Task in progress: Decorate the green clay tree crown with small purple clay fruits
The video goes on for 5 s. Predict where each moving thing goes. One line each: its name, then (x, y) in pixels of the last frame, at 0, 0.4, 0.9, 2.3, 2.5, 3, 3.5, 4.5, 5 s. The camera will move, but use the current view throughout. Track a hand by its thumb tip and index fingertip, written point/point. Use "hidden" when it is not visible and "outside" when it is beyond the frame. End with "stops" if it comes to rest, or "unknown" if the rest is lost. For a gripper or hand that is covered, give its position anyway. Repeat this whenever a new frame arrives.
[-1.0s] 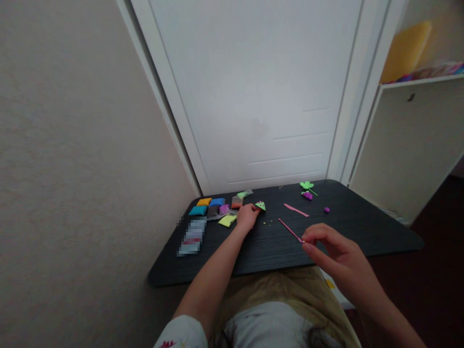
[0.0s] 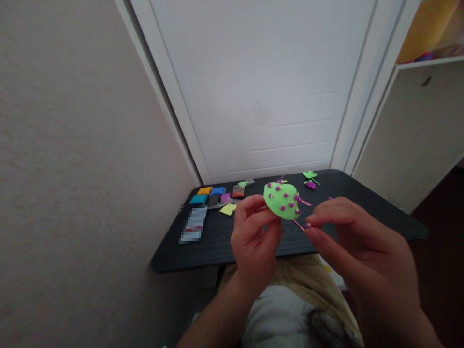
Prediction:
green clay tree with purple fruits and brown trunk: (281, 200) (286, 211) (281, 205) (289, 224) (290, 224) (288, 224) (289, 224) (288, 230) (289, 230)
tiny purple clay fruit: (307, 225) (303, 232) (311, 226) (312, 225) (312, 225) (312, 226) (313, 227) (315, 235) (313, 235)
left hand: (279, 218)/(285, 216) (284, 228)/(292, 226) (276, 219)/(276, 211) (281, 234)/(281, 227) (281, 234)/(280, 226) (281, 234)/(280, 228) (280, 236)/(279, 229) (281, 243)/(285, 239) (284, 243)/(284, 235)
right hand: (308, 235)/(309, 228) (304, 244)/(303, 234) (310, 236)/(312, 229) (315, 235)/(317, 228) (314, 236)/(316, 229) (315, 236)/(317, 229) (314, 238)/(318, 232) (316, 245)/(311, 222) (312, 244)/(310, 222)

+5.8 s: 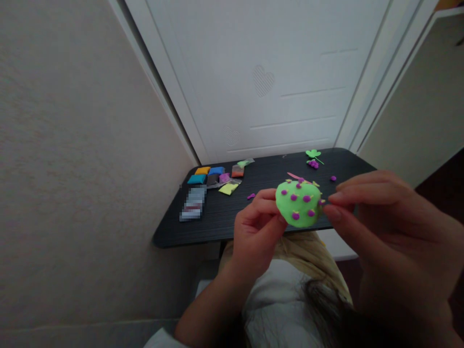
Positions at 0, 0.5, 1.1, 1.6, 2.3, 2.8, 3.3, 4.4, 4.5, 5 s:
green clay tree with purple fruits and brown trunk: (299, 203) (302, 204) (306, 207) (307, 209) (306, 214) (275, 187) hidden (255, 136) (255, 144) (267, 163)
tiny purple clay fruit: (323, 202) (325, 206) (326, 207) (327, 211) hidden hidden hidden hidden hidden hidden
left hand: (287, 218)/(286, 210) (288, 220)/(288, 213) (288, 221)/(292, 218) (287, 225)/(291, 221) (285, 229)/(290, 224) (270, 197)/(270, 190) (255, 176)/(251, 170) (252, 158)/(251, 155) (251, 159)/(252, 158) (259, 171)/(259, 169)
right hand: (327, 220)/(334, 208) (327, 219)/(328, 207) (331, 219)/(333, 212) (327, 224)/(330, 204) (324, 228)/(321, 209) (325, 200)/(324, 181) (311, 185)/(308, 186) (308, 189)/(305, 190) stops

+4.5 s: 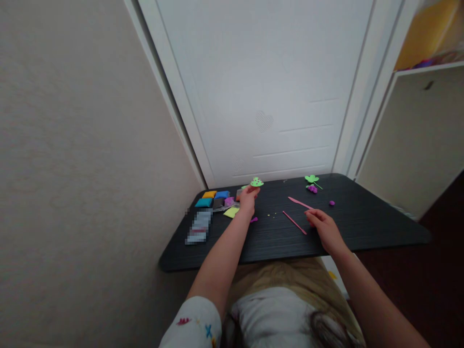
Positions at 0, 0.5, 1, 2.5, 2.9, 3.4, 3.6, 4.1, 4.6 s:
green clay tree with purple fruits and brown trunk: (256, 183) (266, 194) (268, 199) (275, 204) (275, 204) (275, 204) (294, 201) (289, 197) (280, 194)
left hand: (255, 185)/(256, 184) (262, 195)/(262, 194) (264, 200)/(263, 199) (263, 199)/(261, 198) (264, 199)/(262, 197) (286, 199)/(293, 198) (291, 202)/(290, 203) (283, 201)/(283, 198) (271, 199)/(271, 197)

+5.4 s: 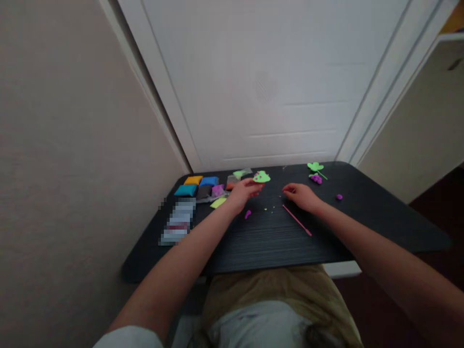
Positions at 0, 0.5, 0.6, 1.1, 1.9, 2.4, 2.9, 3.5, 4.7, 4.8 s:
green clay tree with purple fruits and brown trunk: (262, 178) (256, 173) (256, 183) (255, 205) (255, 190) (254, 167) (255, 125) outside (265, 120) (266, 120)
tiny purple clay fruit: (281, 196) (281, 196) (281, 196) hidden hidden hidden hidden (298, 108) (280, 114) (280, 113)
left hand: (263, 188)/(263, 183) (258, 189)/(257, 186) (258, 190)/(257, 186) (253, 192)/(252, 185) (254, 192)/(255, 188) (253, 186)/(253, 189) unknown
right hand: (284, 190)/(283, 191) (284, 196)/(279, 196) (284, 196)/(278, 195) (284, 200)/(278, 194) (282, 199)/(277, 197) (280, 190)/(276, 192) (281, 160)/(278, 161) (298, 111)/(298, 104) (279, 115)/(278, 112) (280, 113)/(280, 111)

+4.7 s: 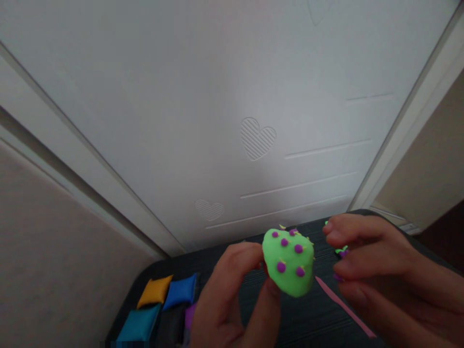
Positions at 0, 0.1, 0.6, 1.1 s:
green clay tree with purple fruits and brown trunk: (289, 261) (290, 264) (298, 273) (307, 276)
tiny purple clay fruit: (339, 277) (339, 278) (344, 290) (339, 288)
left hand: (280, 273)/(282, 258) (280, 273)/(284, 260) (283, 284)/(284, 254) (288, 284)/(292, 258)

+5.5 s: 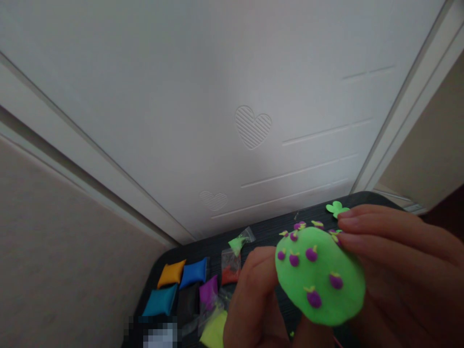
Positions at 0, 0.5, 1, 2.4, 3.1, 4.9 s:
green clay tree with purple fruits and brown trunk: (320, 274) (310, 260) (301, 257) (312, 275) (312, 275) (302, 270)
left hand: (318, 282)/(310, 258) (315, 270)/(306, 246) (307, 262)/(296, 231) (308, 275)/(295, 250) (304, 281)/(291, 253) (298, 276)/(285, 252)

